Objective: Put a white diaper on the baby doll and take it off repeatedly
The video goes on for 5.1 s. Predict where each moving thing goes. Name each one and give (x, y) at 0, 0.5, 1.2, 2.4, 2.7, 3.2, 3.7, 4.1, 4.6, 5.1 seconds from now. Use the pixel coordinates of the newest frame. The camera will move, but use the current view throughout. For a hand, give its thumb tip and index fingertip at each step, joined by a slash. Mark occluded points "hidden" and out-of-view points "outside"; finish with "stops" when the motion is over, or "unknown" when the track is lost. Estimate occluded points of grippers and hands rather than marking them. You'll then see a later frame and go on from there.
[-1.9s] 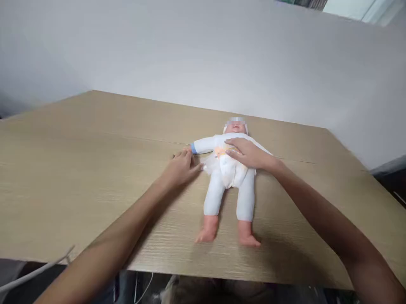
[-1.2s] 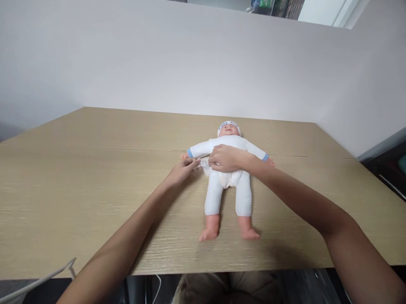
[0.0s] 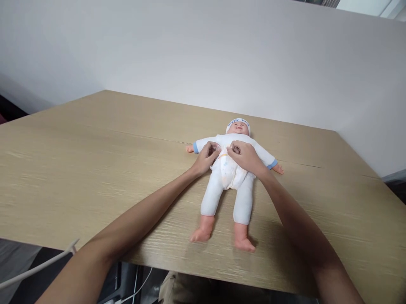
left hand: (222, 149)/(218, 150) (219, 152)/(217, 149) (229, 187)/(215, 187) (222, 184)/(212, 175) (225, 185)/(221, 179) (221, 180)/(218, 175) (222, 182)/(218, 178) (221, 180)/(222, 176) (222, 177)/(219, 177) (211, 165)/(207, 165)
right hand: (229, 149)/(238, 154) (240, 152)/(238, 149) (236, 190)/(239, 192) (241, 187)/(249, 185) (239, 188)/(242, 191) (237, 190)/(240, 189) (236, 189)/(241, 193) (238, 188)/(241, 191) (241, 187)/(244, 190) (257, 182)/(254, 176)

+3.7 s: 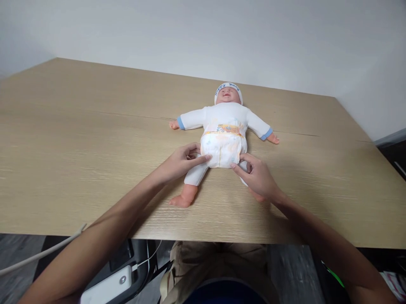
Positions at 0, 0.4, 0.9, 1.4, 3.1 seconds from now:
baby doll in white outfit: (224, 133) (224, 133) (224, 133) (224, 133) outside
white diaper with orange print: (223, 148) (223, 147) (224, 147) (225, 148) outside
left hand: (213, 156)/(210, 154) (213, 155)/(214, 151) (214, 151)/(211, 152) (201, 140)/(197, 141) unknown
right hand: (229, 162)/(235, 167) (231, 162)/(235, 165) (235, 160)/(239, 163) (251, 154)/(249, 148) (258, 257)/(243, 238)

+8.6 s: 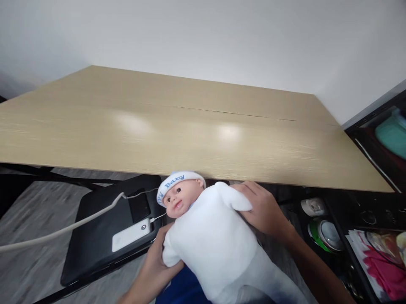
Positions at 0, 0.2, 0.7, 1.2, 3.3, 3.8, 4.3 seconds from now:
baby doll in white outfit: (225, 252) (232, 233) (228, 159) (226, 137) (225, 107) stops
white diaper with orange print: (238, 186) (238, 186) (238, 186) (238, 186) (238, 186) (239, 200) (233, 215)
left hand: (187, 246)/(180, 224) (188, 216)/(184, 189) (205, 144)/(195, 142) (206, 125)/(195, 123) (194, 144)/(192, 134) (240, 188)/(237, 192) (231, 243)/(227, 219)
right hand: (239, 202)/(230, 191) (259, 186)/(251, 173) (254, 148)/(257, 147) (249, 129)/(253, 128) unknown

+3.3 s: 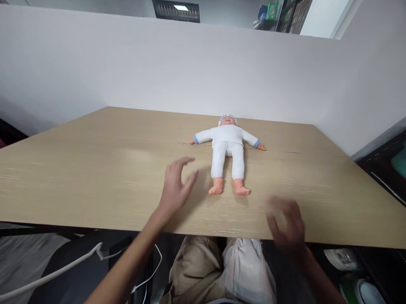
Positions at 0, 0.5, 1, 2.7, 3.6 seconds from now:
white diaper with orange print: (246, 269) (250, 269) outside (230, 273) (223, 235)
left hand: (195, 187)/(194, 174) (250, 244)/(246, 245) outside (227, 269)/(220, 246) (223, 184)/(240, 182)

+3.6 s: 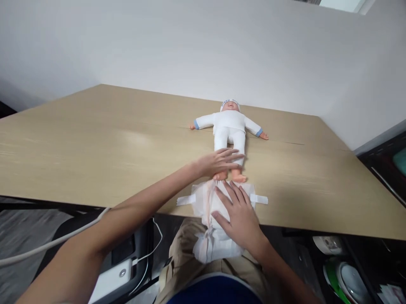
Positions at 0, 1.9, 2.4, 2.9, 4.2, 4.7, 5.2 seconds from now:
baby doll in white outfit: (230, 131) (223, 116) (224, 116) (228, 127) (225, 141) stops
white diaper with orange print: (221, 218) (222, 158) (223, 159) (223, 159) (227, 148) (229, 132) (227, 146)
left hand: (223, 170)/(240, 169) (239, 105)/(237, 102) (243, 122)/(241, 117) (214, 153)/(219, 148) (210, 142)/(212, 144) (221, 113)/(216, 119) (219, 122)/(210, 131)
right hand: (214, 212)/(215, 188) (217, 145)/(214, 138) (234, 137)/(246, 121) (248, 154)/(240, 152) (247, 148)/(242, 149) unknown

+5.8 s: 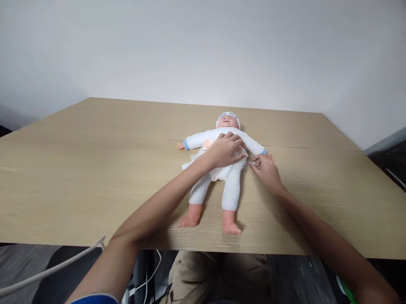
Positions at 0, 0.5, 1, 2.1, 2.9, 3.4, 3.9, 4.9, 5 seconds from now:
left hand: (245, 155)/(242, 151) (244, 160)/(241, 151) (242, 161)/(243, 143) (203, 152)/(203, 146) (193, 155)/(187, 163) (209, 141)/(206, 151) (210, 145)/(210, 142) (212, 189)/(207, 189) (215, 182)/(208, 182)

